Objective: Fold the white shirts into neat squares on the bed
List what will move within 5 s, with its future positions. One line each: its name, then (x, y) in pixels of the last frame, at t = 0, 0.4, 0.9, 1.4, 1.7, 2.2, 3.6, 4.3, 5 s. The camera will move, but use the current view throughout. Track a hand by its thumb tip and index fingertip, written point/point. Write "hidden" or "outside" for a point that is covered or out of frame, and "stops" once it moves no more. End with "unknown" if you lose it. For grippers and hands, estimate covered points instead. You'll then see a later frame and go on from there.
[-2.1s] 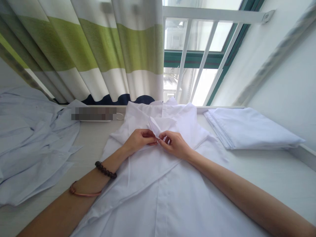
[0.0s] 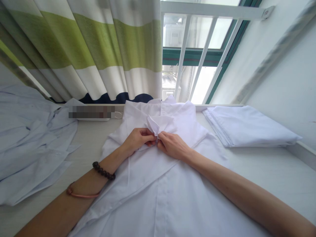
left hand: (157, 138)/(155, 140) (158, 141)/(157, 142) (158, 135)/(155, 141) (159, 142)/(157, 143) (160, 142)/(156, 143) (161, 147)/(160, 135) (139, 145)/(152, 142) (145, 133)/(146, 126) (151, 132)/(149, 123)
right hand: (160, 141)/(160, 143) (163, 143)/(164, 148) (160, 140)/(165, 145) (160, 141)/(164, 146) (161, 142)/(164, 147) (165, 134)/(167, 143) (227, 131)/(223, 134) (235, 158)/(219, 145) (208, 136)/(208, 141)

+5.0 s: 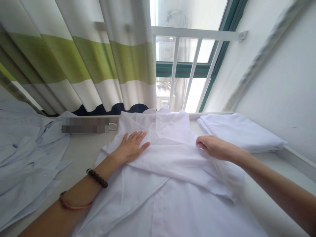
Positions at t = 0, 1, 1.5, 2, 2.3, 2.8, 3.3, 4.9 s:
white button-up shirt: (162, 183) (163, 182) (160, 184) (160, 186) (157, 185) (156, 178) (156, 174) (159, 166)
left hand: (147, 143)/(145, 134) (141, 145)/(138, 134) (136, 146)/(137, 137) (107, 154)/(114, 145) (107, 150)/(106, 150) (102, 151)/(98, 153) (111, 145)/(120, 145) (145, 112)/(148, 113)
right hand: (203, 146)/(203, 150) (217, 142)/(212, 145) (174, 148)/(173, 137) (143, 133)/(147, 130) (122, 124)/(128, 123) (123, 116)/(124, 118) (118, 118)/(116, 116) (166, 116)/(164, 117)

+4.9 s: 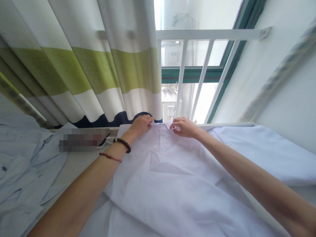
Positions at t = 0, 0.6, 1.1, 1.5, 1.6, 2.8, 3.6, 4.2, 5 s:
white button-up shirt: (165, 196) (164, 192) (165, 189) (165, 197) (165, 197) outside outside outside outside
left hand: (149, 124)/(153, 125) (152, 124)/(151, 121) (153, 121)/(152, 109) (149, 113)/(148, 111) (149, 112)/(148, 112) outside/(156, 234) outside (152, 185)/(160, 174) (149, 178)/(180, 208)
right hand: (174, 130)/(170, 130) (169, 121)/(170, 122) (174, 117)/(171, 113) (175, 111)/(176, 114) (175, 111)/(178, 114) (219, 219)/(216, 216) (227, 227)/(224, 232) (204, 180)/(196, 175) (211, 189)/(209, 186)

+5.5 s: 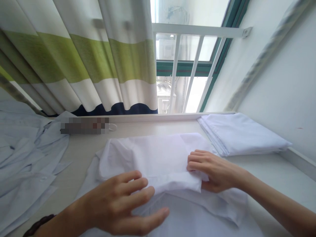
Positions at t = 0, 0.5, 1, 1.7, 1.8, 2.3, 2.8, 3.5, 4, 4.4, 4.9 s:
white button-up shirt: (164, 188) (163, 188) (162, 180) (160, 179) (159, 180) (159, 180) (160, 179) (159, 182) (161, 181) (162, 178) (164, 178)
left hand: (148, 208)/(165, 217) (142, 155)/(144, 143) (151, 137)/(148, 127) (107, 144)/(121, 140) (108, 145)/(121, 140) (114, 138)/(118, 143) (137, 139)/(135, 130) (115, 160)/(117, 159) (141, 140)/(137, 132) (145, 140)/(140, 130) (191, 158)/(193, 152)
right hand: (197, 181)/(192, 177) (181, 148)/(176, 139) (174, 132)/(172, 125) (157, 157)/(154, 139) (151, 160)/(146, 145) (157, 161)/(152, 161) (155, 176)/(155, 170) (157, 164)/(151, 166) (147, 170)/(145, 151) (183, 129)/(178, 122) (192, 119)/(195, 120)

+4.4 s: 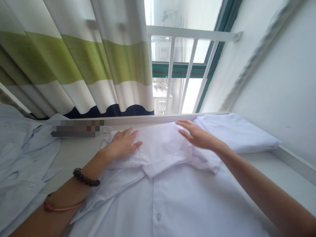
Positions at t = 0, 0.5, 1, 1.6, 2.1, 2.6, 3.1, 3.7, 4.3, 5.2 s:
left hand: (141, 142)/(137, 132) (188, 159)/(190, 154) (194, 158)/(199, 158) (177, 186)/(187, 176) (140, 177)/(149, 178) unknown
right hand: (179, 131)/(175, 123) (189, 120)/(192, 122) (195, 124)/(193, 122) (191, 127)/(191, 121) (179, 131)/(180, 125) (173, 132)/(177, 123) (171, 144)/(171, 136) (176, 133)/(177, 126) (178, 137)/(178, 130) (192, 170)/(187, 169)

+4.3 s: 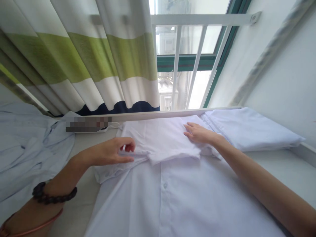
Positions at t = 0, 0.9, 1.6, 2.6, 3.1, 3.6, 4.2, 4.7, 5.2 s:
left hand: (134, 157)/(133, 152) (132, 158)/(136, 159) (148, 132)/(138, 125) unknown
right hand: (184, 133)/(184, 126) (199, 167)/(193, 166) (182, 126)/(185, 120) unknown

